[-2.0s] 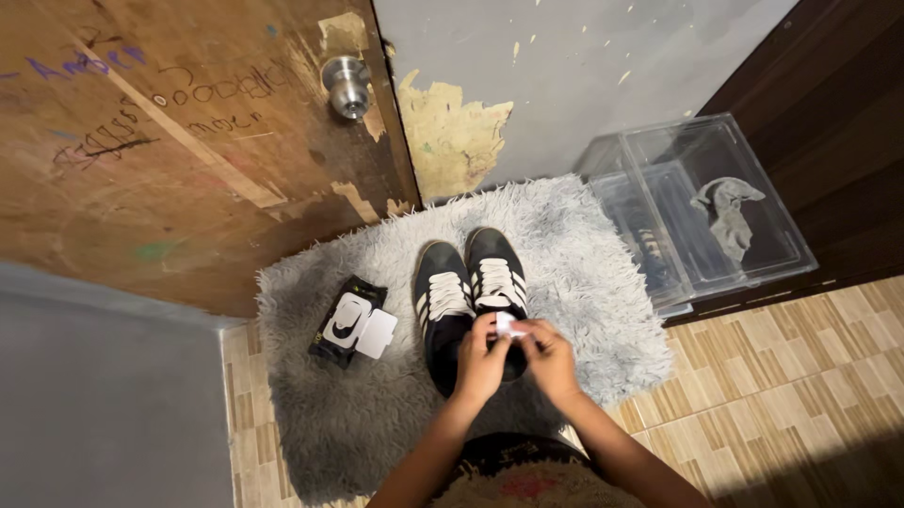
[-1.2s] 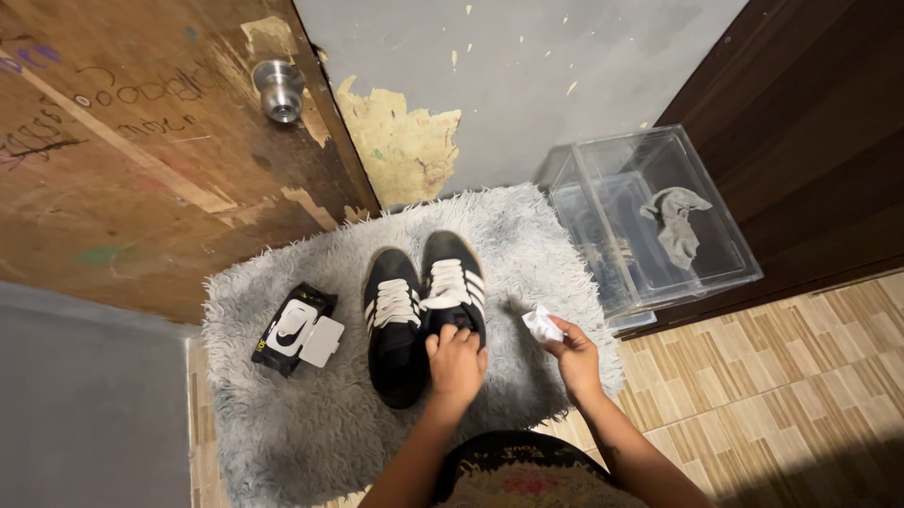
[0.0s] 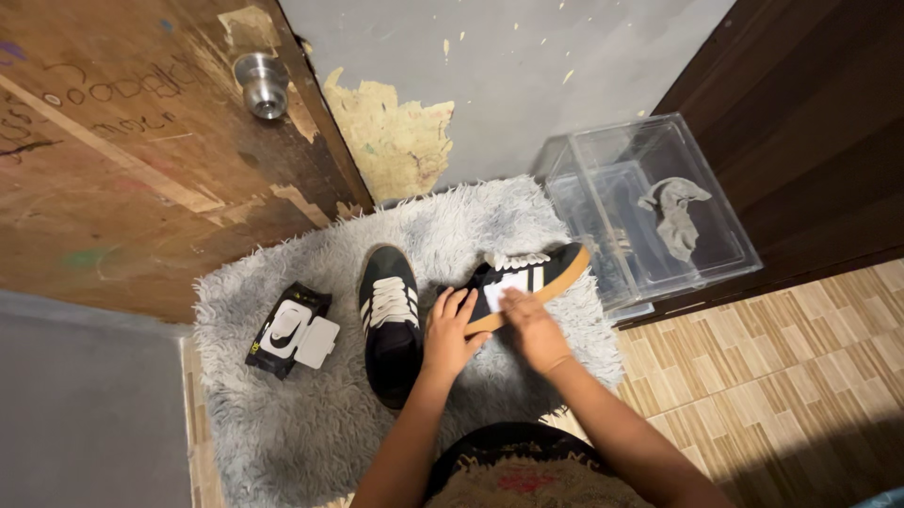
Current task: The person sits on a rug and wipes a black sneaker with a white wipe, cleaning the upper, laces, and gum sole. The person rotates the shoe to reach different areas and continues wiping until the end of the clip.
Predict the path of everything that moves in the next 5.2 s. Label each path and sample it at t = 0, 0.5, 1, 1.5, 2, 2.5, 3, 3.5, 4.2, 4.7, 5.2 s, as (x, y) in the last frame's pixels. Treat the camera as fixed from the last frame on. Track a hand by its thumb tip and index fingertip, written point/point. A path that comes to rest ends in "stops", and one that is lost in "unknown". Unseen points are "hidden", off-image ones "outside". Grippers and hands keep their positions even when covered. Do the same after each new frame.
black sneaker with white stripes: (520, 288) (523, 289) (524, 287) (519, 293) (523, 286) (520, 277) (511, 273) (525, 270) stops
white wipe: (504, 291) (502, 294) (513, 276) (541, 274) (495, 311) (489, 304) (491, 317) (512, 280) (519, 279) (505, 288) (487, 294)
left hand: (489, 335)/(475, 292) (487, 339)/(474, 294) (482, 340)/(475, 296) (482, 342)/(465, 289) (473, 340)/(467, 287) (487, 344)/(471, 285) (484, 340)/(451, 279) (486, 339)/(487, 279) (489, 331)/(472, 265) stops
right hand: (524, 329)/(502, 301) (521, 319)/(504, 300) (526, 310)/(514, 287) (557, 294)/(546, 277) (514, 325)/(499, 309) (499, 322)/(495, 307) (506, 327)/(500, 315) (524, 287)/(519, 275) (527, 298)/(521, 282) (516, 313)/(505, 295) (487, 328)/(478, 305)

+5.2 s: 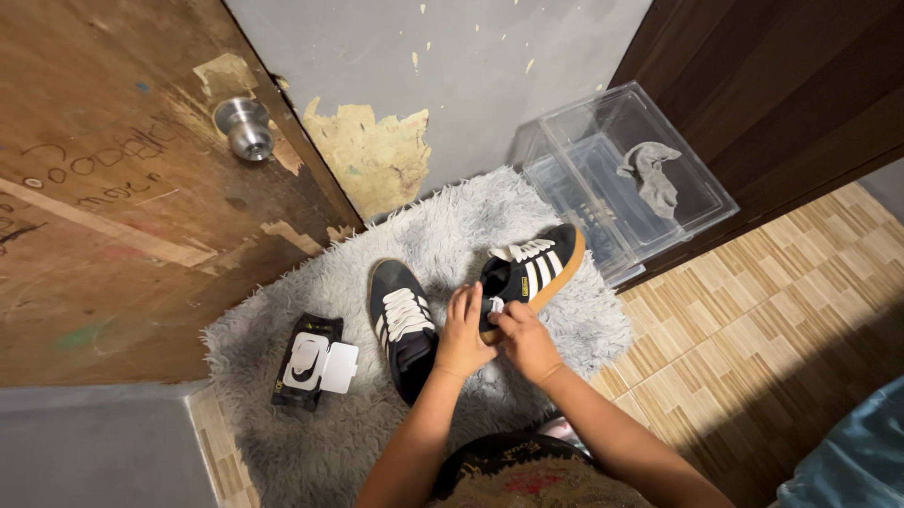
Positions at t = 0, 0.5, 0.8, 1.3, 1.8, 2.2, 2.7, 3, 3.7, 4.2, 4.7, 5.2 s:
black sneaker with white stripes: (527, 274) (538, 265) (545, 263) (547, 263) (547, 278) (552, 282) (565, 283) (573, 267) (563, 267) (546, 269) (541, 266) (530, 273)
white wipe: (497, 306) (528, 260) (499, 280) (527, 262) (555, 255) (562, 254) (564, 258) (557, 274) (552, 263) (555, 254) (561, 262) (511, 300)
left hand: (499, 343)/(477, 283) (514, 329)/(488, 273) (515, 310)/(498, 264) (531, 321)/(515, 263) (547, 320)/(530, 246) (563, 322)/(518, 238) (578, 330)/(541, 248) (569, 318)/(541, 245) (565, 321)/(521, 245) (554, 325)/(503, 249) (544, 325)/(492, 251) (516, 345)/(480, 294)
right hand: (504, 339)/(491, 319) (535, 284)/(531, 272) (509, 308)/(501, 295) (551, 273)/(549, 262) (554, 265)/(555, 257) (568, 272)/(573, 262) (581, 265)/(584, 257) (563, 300)/(560, 289) (559, 280)/(563, 276) (553, 277)/(557, 273) (560, 281)/(562, 276) (516, 316)/(518, 310)

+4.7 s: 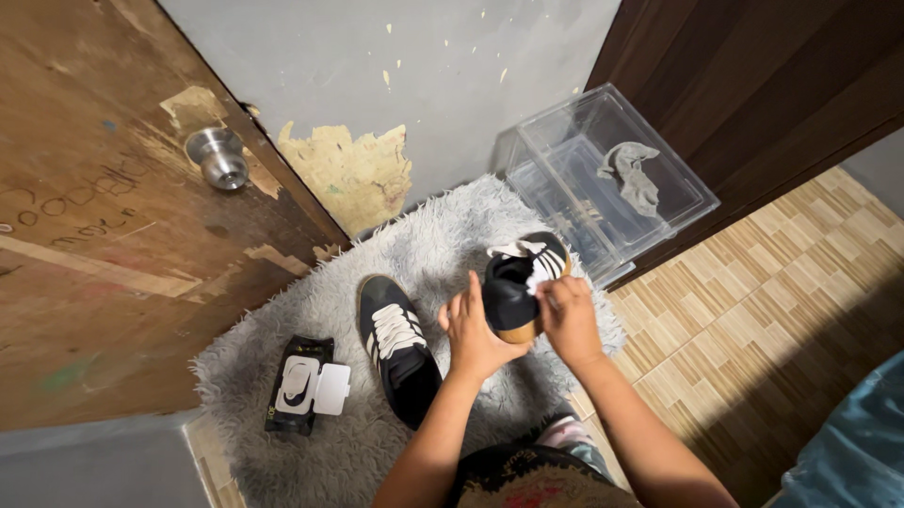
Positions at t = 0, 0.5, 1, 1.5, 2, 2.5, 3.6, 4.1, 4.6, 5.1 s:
black sneaker with white stripes: (520, 284) (511, 290) (509, 302) (501, 316) (493, 305) stops
white wipe: (538, 278) (494, 319) (482, 349) (508, 309) (473, 301) (480, 300) (476, 342) (476, 310) (462, 340) (468, 336)
left hand: (529, 341)/(470, 273) (505, 363)/(463, 316) (489, 376)/(452, 338) (487, 382)/(451, 337) (482, 382)/(434, 332) (483, 379)/(432, 330) (483, 379)/(430, 332) (481, 378)/(430, 331) (478, 369)/(432, 332) (478, 377)/(433, 332)
right hand: (540, 297)/(541, 292) (501, 335)/(502, 329) (491, 364)/(488, 356) (521, 311)/(520, 305) (483, 319)/(479, 312) (496, 317)/(484, 307) (497, 360)/(475, 353) (489, 323)/(477, 318) (469, 363)/(464, 354) (488, 355)/(473, 344)

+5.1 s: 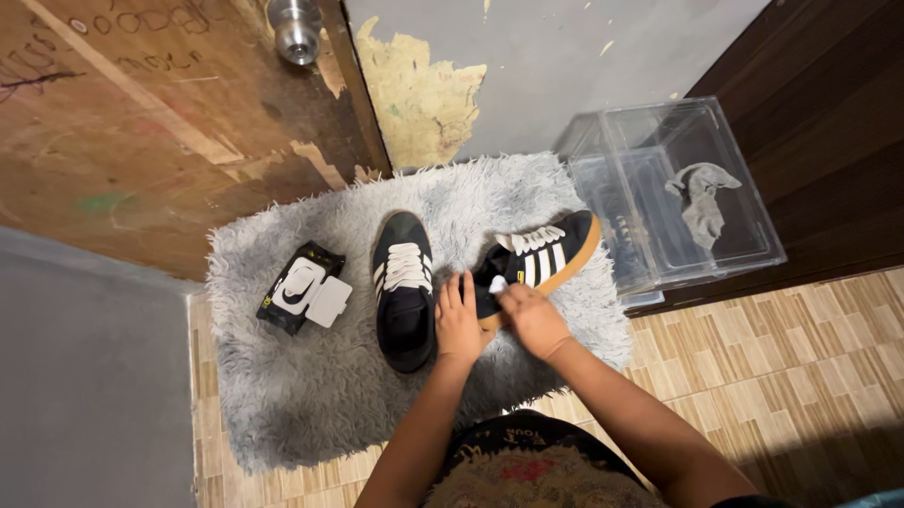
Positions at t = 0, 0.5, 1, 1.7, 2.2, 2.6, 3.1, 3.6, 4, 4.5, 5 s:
white wipe: (499, 285) (511, 283) (515, 288) (560, 260) (528, 293) (539, 276) (523, 294) (534, 282) (539, 284) (557, 263) (552, 278)
left hand: (492, 330)/(465, 270) (507, 333)/(461, 280) (505, 332)/(484, 282) (507, 337)/(489, 288) (522, 338)/(497, 283) (524, 334)/(510, 284) stops
right hand: (511, 310)/(501, 295) (520, 296)/(514, 284) (528, 296)/(525, 285) (577, 270)/(573, 261) (534, 312)/(528, 294) (552, 290)/(546, 279) (542, 329)/(527, 301) (550, 317)/(537, 287) (546, 323)/(536, 281) (572, 301)/(553, 259) (562, 321)/(546, 279)

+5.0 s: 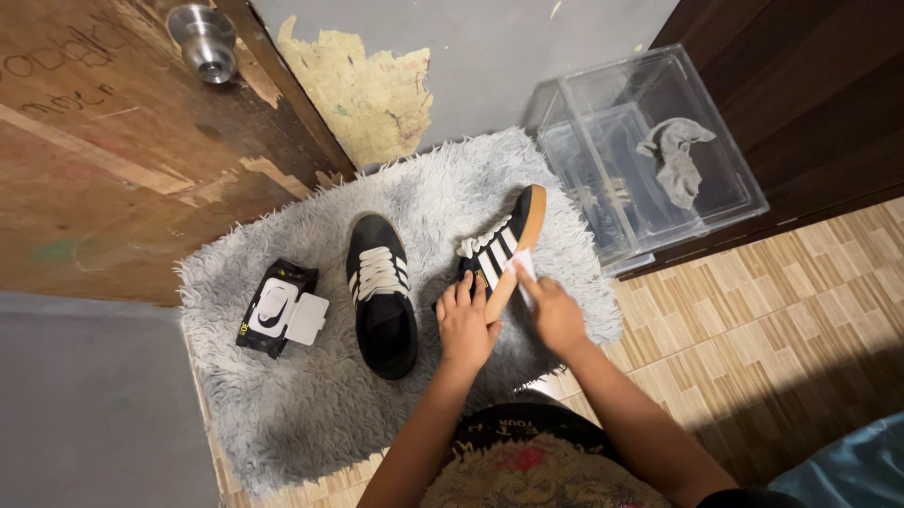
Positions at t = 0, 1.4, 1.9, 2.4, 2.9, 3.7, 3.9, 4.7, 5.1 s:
white wipe: (523, 264) (514, 261) (501, 247) (513, 278) (502, 244) (486, 257) (488, 264) (514, 230) (516, 259)
right hand: (539, 306)/(517, 266) (533, 291)/(505, 254) (503, 277)/(492, 242) (515, 317)/(503, 273) (504, 272)/(493, 239) (480, 282)/(480, 256) (485, 289)/(482, 260) (515, 257)/(503, 227) (527, 301)/(506, 253)

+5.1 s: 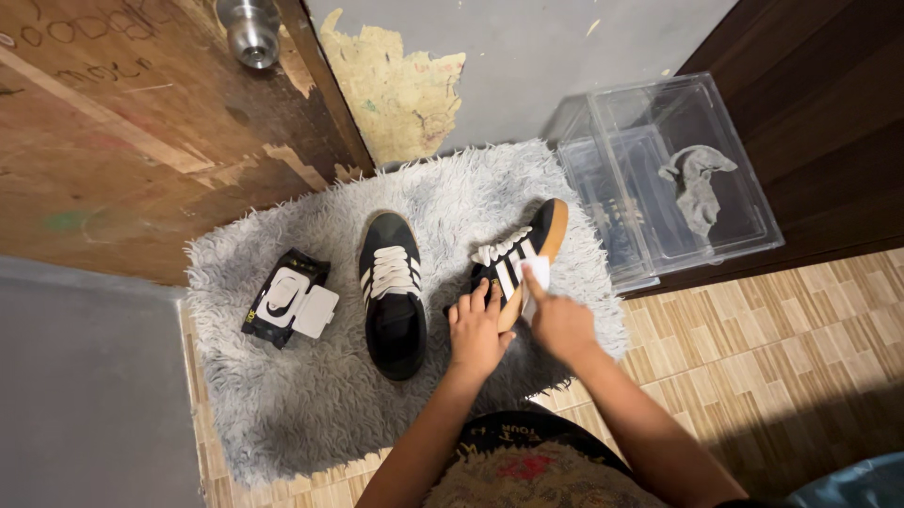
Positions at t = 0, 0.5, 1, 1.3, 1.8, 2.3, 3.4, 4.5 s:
black sneaker with white stripes: (513, 264) (514, 265) (513, 262) (513, 263) (514, 264) (514, 265) (496, 311) (493, 301)
white wipe: (535, 272) (561, 237) (549, 262) (555, 232) (554, 237) (504, 317) (546, 281) (549, 243)
left hand: (511, 336)/(496, 285) (511, 336)/(494, 286) (511, 335)/(495, 284) (511, 335)/(495, 284) (512, 335)/(494, 285) (503, 342)/(494, 286) (489, 375)/(475, 316) (521, 335)/(520, 291)
right hand: (542, 314)/(525, 265) (568, 272)/(557, 228) (551, 302)/(543, 252) (558, 268)/(549, 223) (546, 281)/(558, 225) (514, 351)/(495, 313) (565, 296)/(556, 263) (563, 273)/(554, 231)

